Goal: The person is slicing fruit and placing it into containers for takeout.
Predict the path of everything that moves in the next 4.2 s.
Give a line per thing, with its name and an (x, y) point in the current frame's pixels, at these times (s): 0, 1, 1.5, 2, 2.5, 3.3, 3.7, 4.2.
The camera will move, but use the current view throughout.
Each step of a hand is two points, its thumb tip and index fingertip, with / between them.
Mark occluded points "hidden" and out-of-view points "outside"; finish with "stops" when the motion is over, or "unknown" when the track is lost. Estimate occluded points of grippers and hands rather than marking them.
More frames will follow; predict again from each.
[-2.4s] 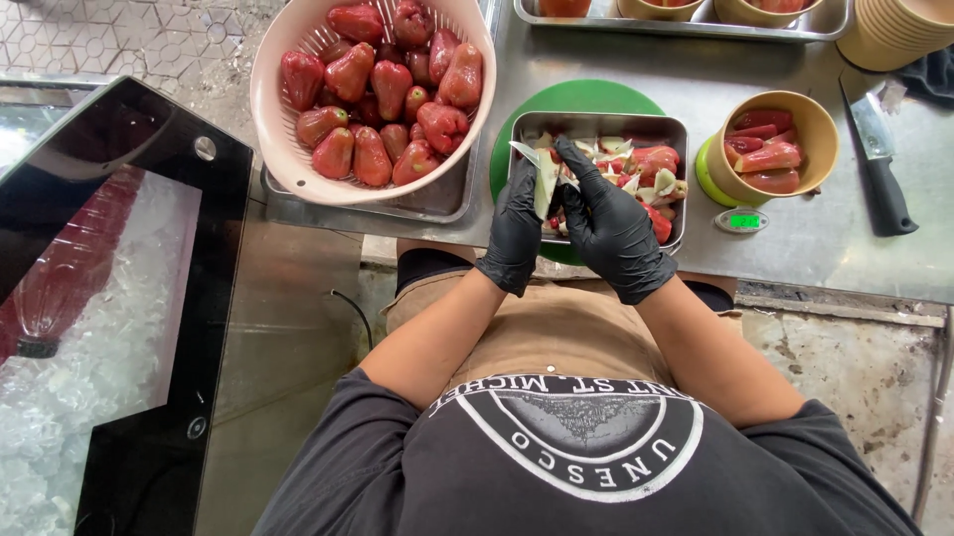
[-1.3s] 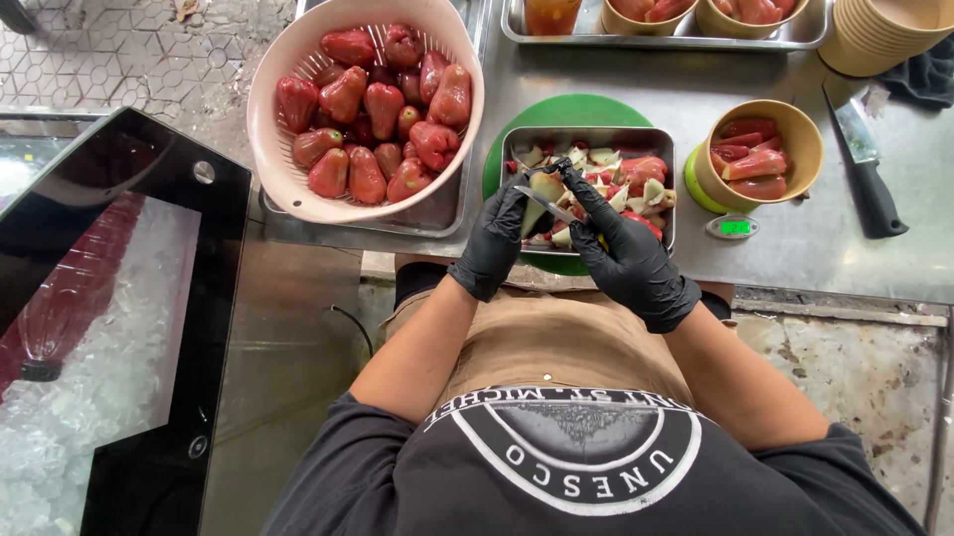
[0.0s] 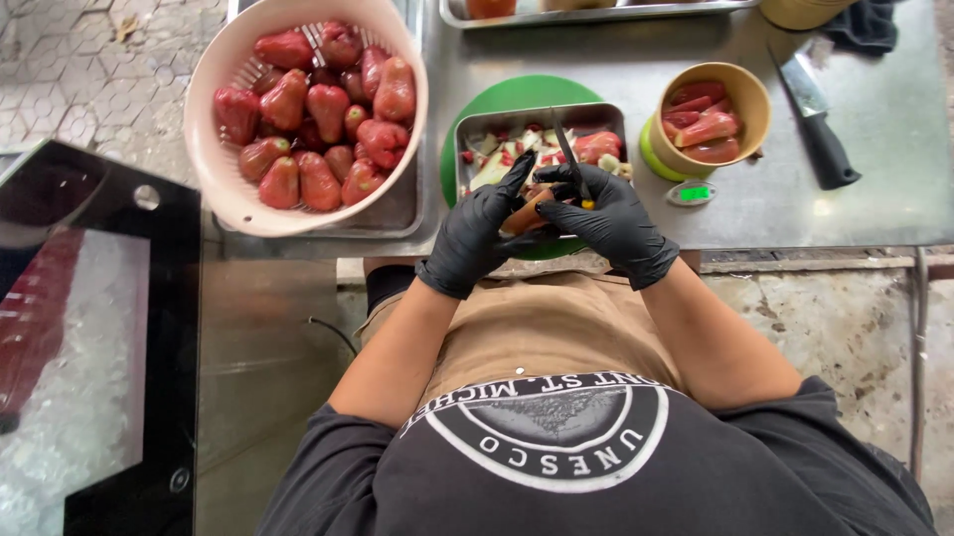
yellow-handled paring knife: (580, 185) (630, 146) (595, 184) (558, 224) (556, 213) (574, 199) (559, 218) (561, 218)
red rose apple wedge: (528, 213) (688, 100) stops
rose apple piece with pale flesh: hidden hidden (501, 158) (520, 153) (536, 182) (517, 182) (501, 188) (501, 218)
red rose apple wedge: hidden hidden hidden hidden hidden (583, 152) (521, 153) (528, 173)
left hand: (541, 239)/(527, 154) (503, 176)/(503, 147) (516, 167)/(501, 138) (486, 126)/(506, 107) (525, 171)/(506, 138) (546, 181)/(536, 136) (494, 152)/(507, 132) (518, 201)/(525, 153)
right hand: (549, 207)/(542, 174) (609, 173)/(617, 150) (616, 196)/(613, 158) (560, 223)/(546, 176) (545, 202)/(557, 143) (589, 170)/(576, 184) (569, 195)/(548, 211) (559, 223)/(552, 167)

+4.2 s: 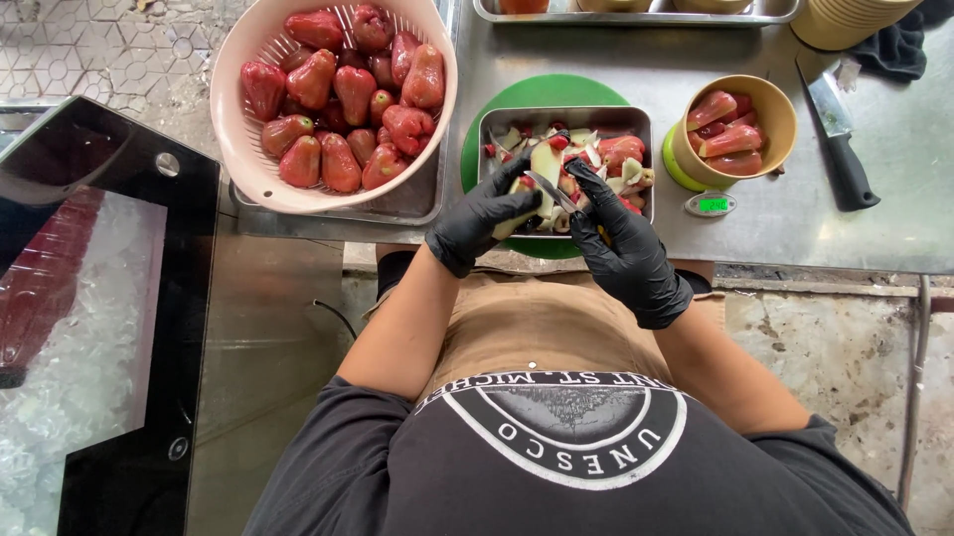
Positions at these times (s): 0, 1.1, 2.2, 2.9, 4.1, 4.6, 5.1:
yellow-handled paring knife: (578, 216) hidden hidden (610, 156) (787, 102) (775, 103) (773, 108)
rose apple piece with pale flesh: (514, 213) (518, 210) (518, 208) (518, 206) (529, 195) (534, 205) (538, 206)
red rose apple wedge: (546, 170) (558, 205) (563, 206) (560, 198) (753, 115) stops
left hand: (534, 196)/(544, 150) (544, 238)/(553, 201) (549, 235)/(558, 190) (544, 224)/(551, 179) (524, 173)/(537, 165) (532, 184)/(548, 173) (534, 184)/(550, 172)
right hand: (575, 220)/(574, 164) (595, 190)/(594, 157) (598, 214)/(585, 173) (609, 195)/(600, 157) (775, 103)/(788, 104) (756, 111)/(771, 111) (755, 109)/(769, 110)

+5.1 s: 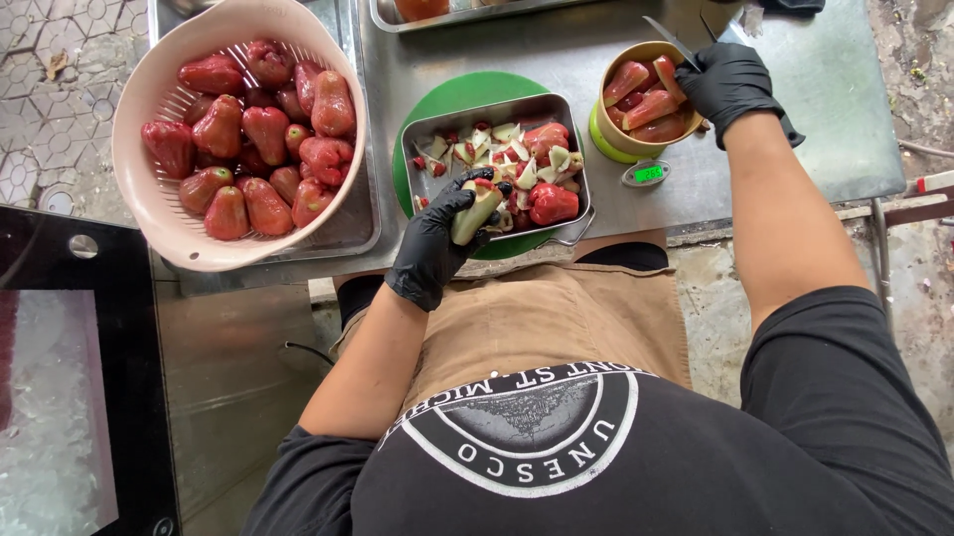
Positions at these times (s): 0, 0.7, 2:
yellow-handled paring knife: (696, 63) hidden (530, 195)
rose apple piece with pale flesh: (475, 213) (456, 176) (448, 190)
left hand: (465, 193)/(481, 176) (461, 191)/(460, 145) (424, 174)/(452, 155)
right hand: (678, 67)/(693, 65) (551, 192)/(539, 140) (514, 166)/(507, 122)

